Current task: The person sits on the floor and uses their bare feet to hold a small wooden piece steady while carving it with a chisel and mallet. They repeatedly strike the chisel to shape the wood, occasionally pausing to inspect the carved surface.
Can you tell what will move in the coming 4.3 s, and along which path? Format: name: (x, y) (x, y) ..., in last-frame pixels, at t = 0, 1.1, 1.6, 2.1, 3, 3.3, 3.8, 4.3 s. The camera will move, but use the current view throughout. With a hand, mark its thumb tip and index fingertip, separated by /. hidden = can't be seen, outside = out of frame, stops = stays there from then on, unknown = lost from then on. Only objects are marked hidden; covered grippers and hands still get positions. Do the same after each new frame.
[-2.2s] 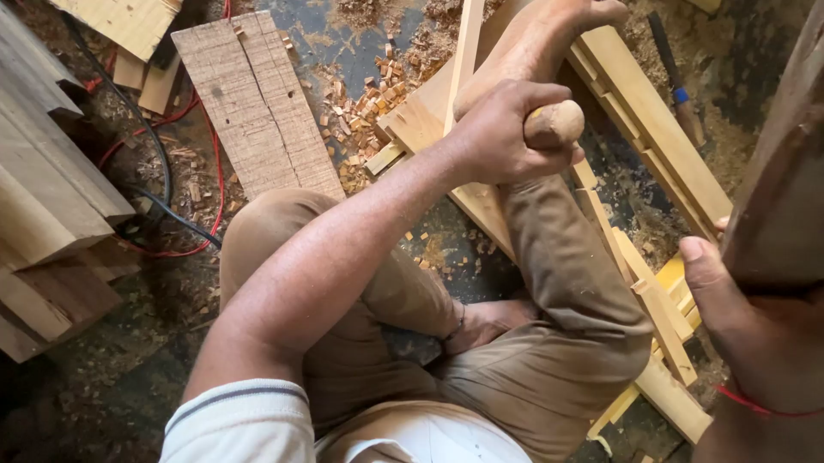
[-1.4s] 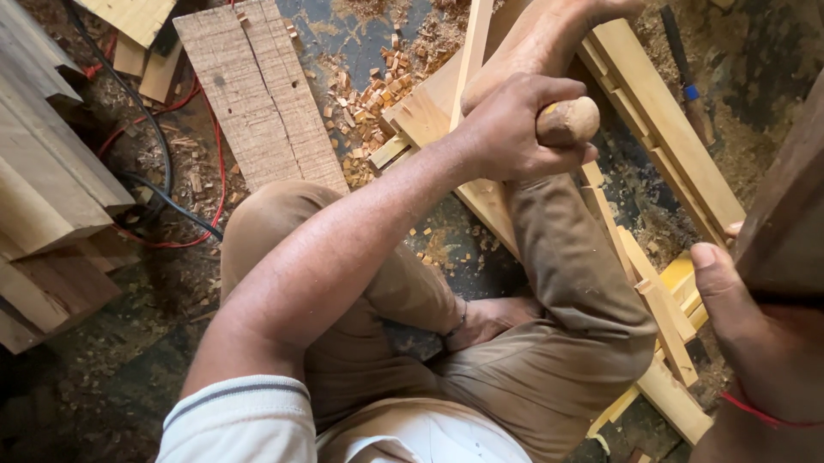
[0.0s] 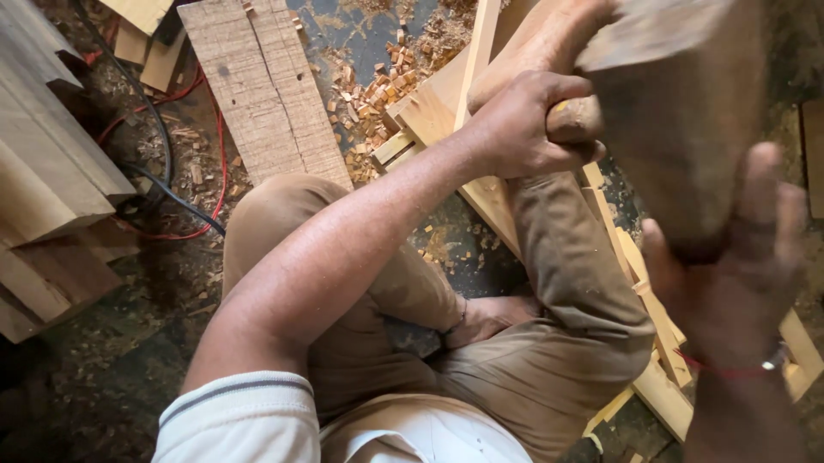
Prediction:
wooden-handled chisel: (570, 122) (550, 130) (574, 137) (559, 133) (540, 134) (541, 151) (519, 132) (516, 221)
dark tapered wooden mallet: (676, 129) (631, 130) (810, 254) (798, 210) (649, 142) (627, 187) (500, 333) (501, 366)
long pale wooden strip: (479, 54) (479, 54) (479, 54) (479, 54) (479, 54) (479, 54) (479, 54) outside
left hand: (594, 154)/(573, 118) (585, 158)/(599, 107) (589, 162)/(588, 132) (573, 158)/(573, 129) (552, 162)/(544, 132) (557, 178)/(560, 148) (563, 126)/(544, 124) (499, 125)/(489, 85)
right hand: (657, 227)/(765, 170) (650, 233)/(714, 169) (728, 264)/(758, 248) (658, 233)/(746, 196) (625, 241)/(723, 180) (582, 278)/(664, 192) (459, 339)/(489, 282) (491, 260)/(478, 245)

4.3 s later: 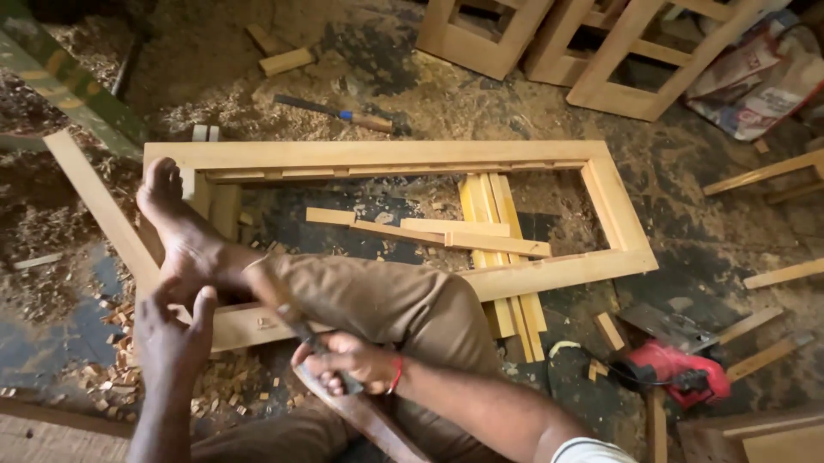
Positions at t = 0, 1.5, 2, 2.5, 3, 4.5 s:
wooden-handled chisel: (297, 323) (306, 321) (321, 324) (312, 349) (319, 338) (77, 393)
long pale wooden strip: (109, 219) (123, 222) (135, 233) (132, 221) (105, 211) (80, 336)
left hand: (212, 299)/(186, 285) (177, 316)/(165, 318) (196, 314)/(178, 313) (195, 315)/(178, 312) (204, 321)/(186, 322) (113, 360)/(110, 364)
right hand: (310, 366)/(300, 364) (310, 359)/(304, 359) (319, 356)/(316, 354) (315, 390)/(310, 387) (326, 380)/(316, 377) (356, 451)/(359, 375)

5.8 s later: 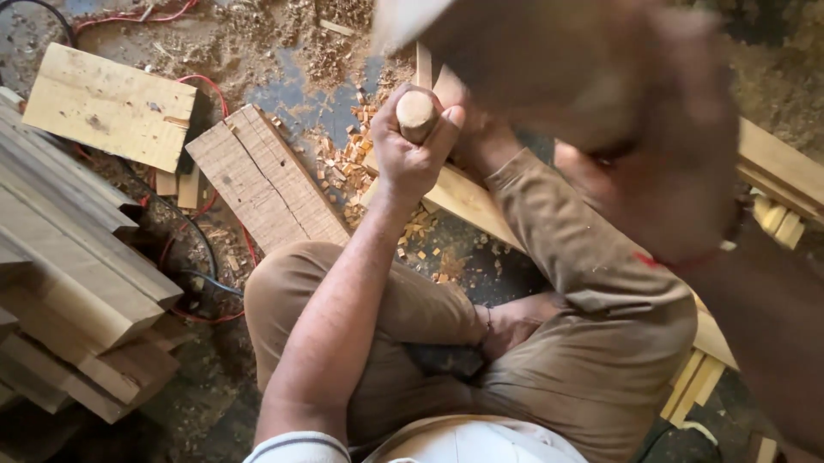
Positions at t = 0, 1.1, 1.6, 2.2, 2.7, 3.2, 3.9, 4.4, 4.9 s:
wooden-handled chisel: (415, 117) (401, 116) (405, 115) (409, 121) (403, 114) (397, 107) (415, 129) hidden hidden
dark tapered wooden mallet: (541, 71) (542, 80) (536, 81) (499, 76) (509, 100) (526, 64) (502, 71) (495, 100) (505, 120)
left hand: (452, 119)/(441, 114) (444, 110)/(427, 116) (443, 108)/(429, 113) (448, 116)/(439, 113) (453, 123)/(451, 114) (436, 108)/(423, 108) (452, 126)/(438, 114) (450, 130)/(446, 113) (459, 134)/(452, 120)
right hand: (553, 146)/(593, 44) (585, 158)/(659, 59) (580, 156)/(649, 67) (562, 157)/(592, 39) (551, 131)/(510, 71) (574, 138)/(627, 4) (567, 138)/(561, 52) (563, 137)/(523, 80) (548, 139)/(495, 97)

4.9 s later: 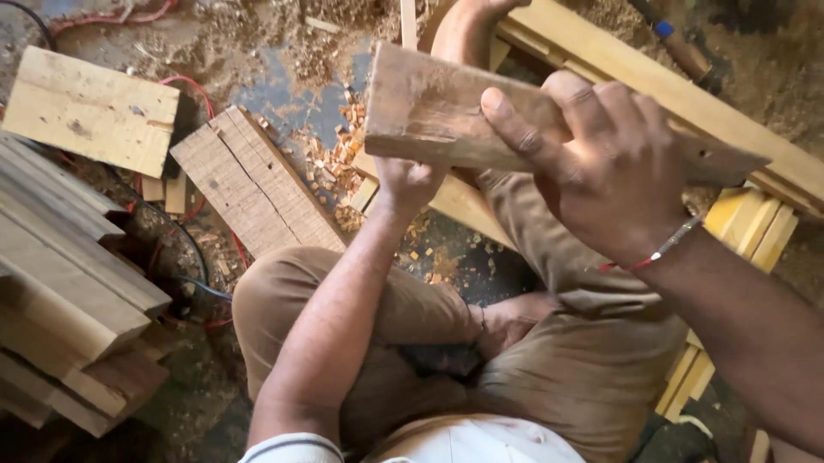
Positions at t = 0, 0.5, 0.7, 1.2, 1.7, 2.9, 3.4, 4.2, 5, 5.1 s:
wooden-handled chisel: hidden hidden hidden hidden (376, 99) (528, 255) (534, 257) (534, 270) (538, 250) (521, 246)
dark tapered wooden mallet: (496, 122) (492, 99) (501, 120) (488, 114) (529, 317) (487, 319) stops
long pale wooden strip: (408, 26) (408, 26) (408, 26) (408, 26) (408, 26) (403, 68) (352, 141) (271, 281) (327, 253) (310, 282)
left hand: (453, 137)/(445, 123) (444, 138)/(445, 130) (447, 135)/(442, 117) (449, 136)/(449, 104) (419, 95)/(410, 104) (367, 160)/(355, 148) (316, 192)/(297, 171) (315, 211)/(304, 198) (351, 248)/(317, 244) (360, 224)/(320, 227)
right hand: (541, 140)/(484, 99) (550, 148)/(533, 85) (551, 146)/(515, 99) (552, 165)/(528, 92) (523, 339)/(523, 297) (518, 304)/(501, 281) (525, 302)/(506, 281) (532, 323)/(503, 298) (532, 306)/(507, 280) (504, 301)/(484, 273)

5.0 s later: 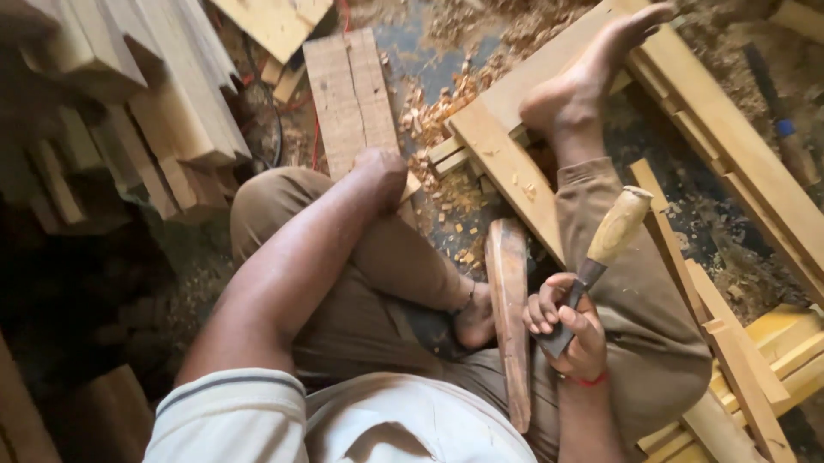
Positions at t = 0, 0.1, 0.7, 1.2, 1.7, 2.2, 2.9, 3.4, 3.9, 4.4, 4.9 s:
wooden-handled chisel: (594, 268) (578, 259) (504, 202) (511, 207) (450, 197) (491, 191) (506, 185) (474, 153) (474, 153) (460, 127) (480, 159)
dark tapered wooden mallet: (510, 315) (510, 315) (510, 315) (510, 315) (510, 315) (510, 315) (510, 315) (493, 300) (482, 286) (482, 286) (491, 290)
long pale wooden strip: (407, 188) (389, 198) (378, 210) (392, 202) (401, 187) (221, 258) (251, 245) stops
left hand: (415, 208)/(387, 192) (436, 188)/(401, 177) (405, 204)/(335, 141) (392, 236)/(352, 162) (390, 188)/(393, 188) (419, 211)/(420, 210) (489, 152)/(469, 120) (504, 161)/(481, 154) (462, 105)/(452, 93) (495, 147)/(482, 130) (506, 173)/(484, 158)
right hand: (565, 315)/(551, 284) (539, 302)/(531, 271) (474, 239)/(470, 230) (477, 243)/(473, 232) (428, 229)/(424, 218) (465, 221)/(461, 213) (471, 216)/(465, 204) (470, 253)/(486, 217) (521, 225)/(508, 223) (481, 267)/(480, 270) (471, 325)/(502, 271)

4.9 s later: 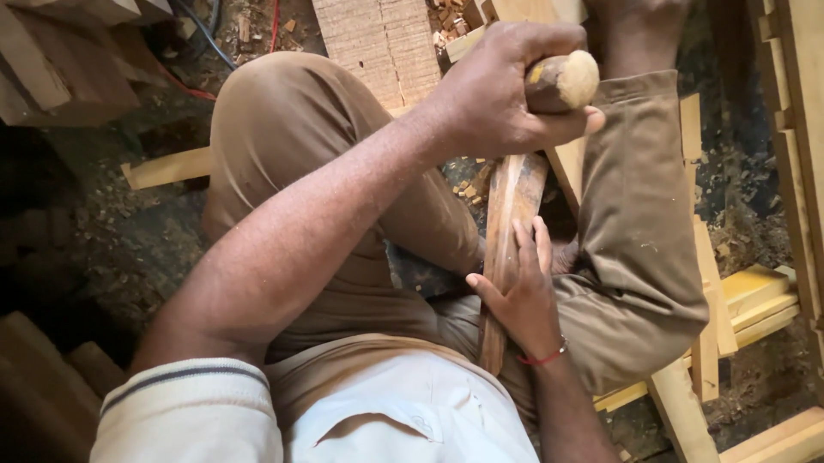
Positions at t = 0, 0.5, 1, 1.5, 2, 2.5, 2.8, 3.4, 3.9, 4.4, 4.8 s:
wooden-handled chisel: (559, 84) (550, 96) (551, 95) (543, 101) (545, 100) (542, 97) (522, 99) (537, 88) (521, 92) (513, 98) (526, 100)
dark tapered wooden mallet: (507, 251) (525, 265) (651, 206) (746, 149) (736, 149) (710, 142) (629, 129) outside (709, 126) (608, 109) outside
left hand: (595, 118)/(565, 82) (583, 121)/(562, 93) (582, 123)/(558, 87) (580, 130)/(552, 98) (579, 128)/(550, 97) (579, 127)/(562, 92) (555, 131)/(562, 78) (573, 120)/(558, 63) (553, 123)/(534, 90) (551, 132)/(556, 61) (555, 133)/(540, 96)
right hand: (471, 280)/(520, 223) (519, 277)/(550, 219) (571, 304)/(596, 268) (621, 284)/(798, 246) (621, 281)/(789, 238) (625, 277)/(786, 232) (618, 260)/(743, 203) (782, 332)/outside (625, 261)/(802, 187) (610, 248)/(667, 176) (617, 238)/(717, 161)

